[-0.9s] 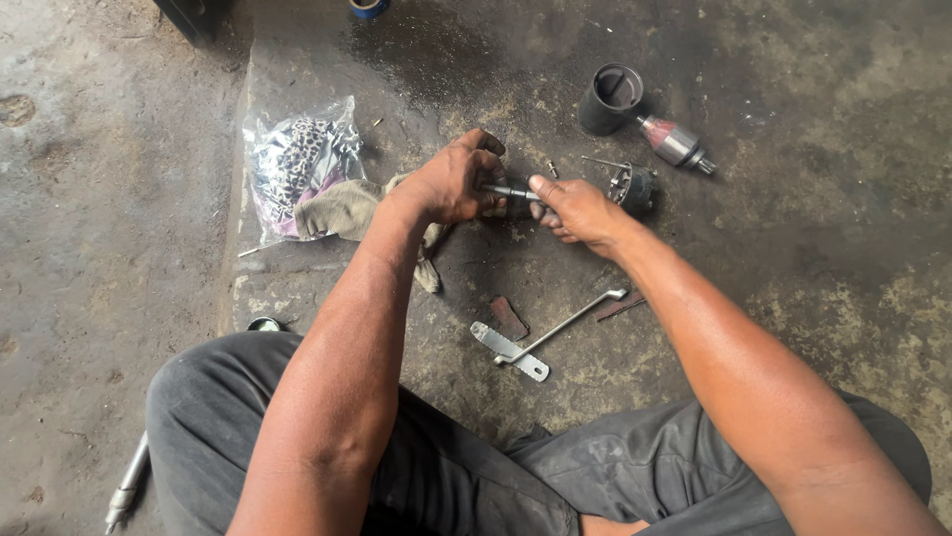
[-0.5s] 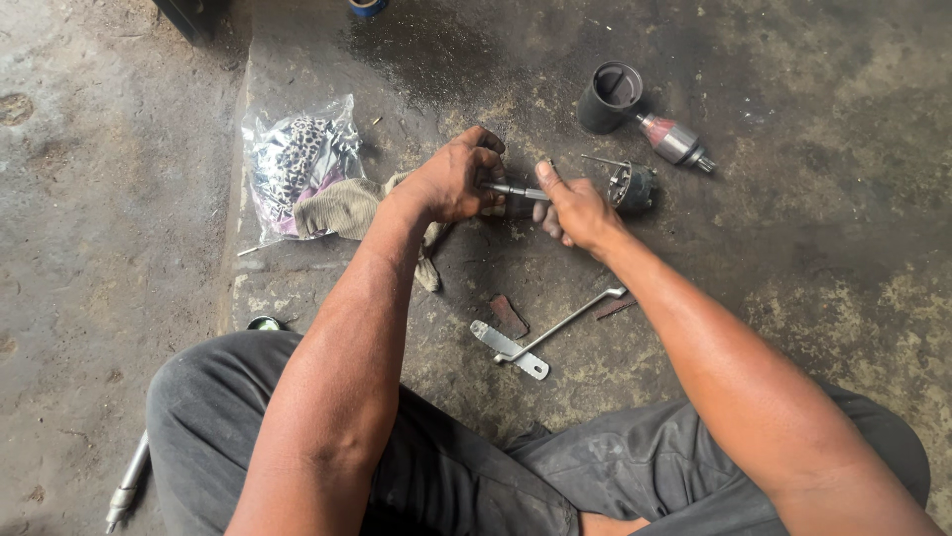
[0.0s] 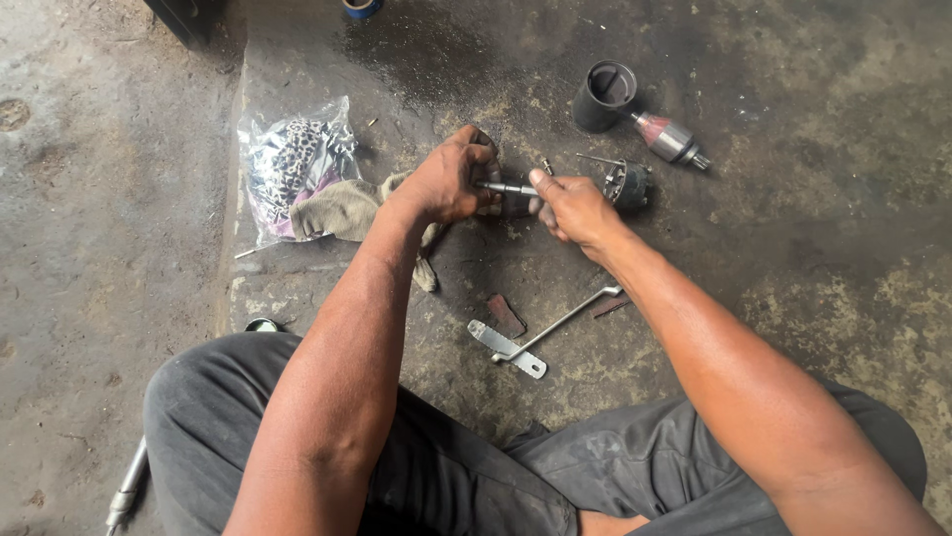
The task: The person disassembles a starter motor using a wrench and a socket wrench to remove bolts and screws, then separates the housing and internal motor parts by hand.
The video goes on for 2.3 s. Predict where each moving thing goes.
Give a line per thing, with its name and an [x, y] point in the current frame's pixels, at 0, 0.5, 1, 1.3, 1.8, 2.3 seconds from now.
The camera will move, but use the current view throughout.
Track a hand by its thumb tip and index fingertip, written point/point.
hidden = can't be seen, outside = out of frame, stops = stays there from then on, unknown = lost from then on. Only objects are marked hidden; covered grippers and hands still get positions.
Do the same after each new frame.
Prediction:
right hand: [533, 180]/[533, 209] [539, 170]/[542, 202] [534, 188]/[539, 189] [537, 181]/[535, 204] [534, 191]/[539, 179] [541, 179]/[539, 193]

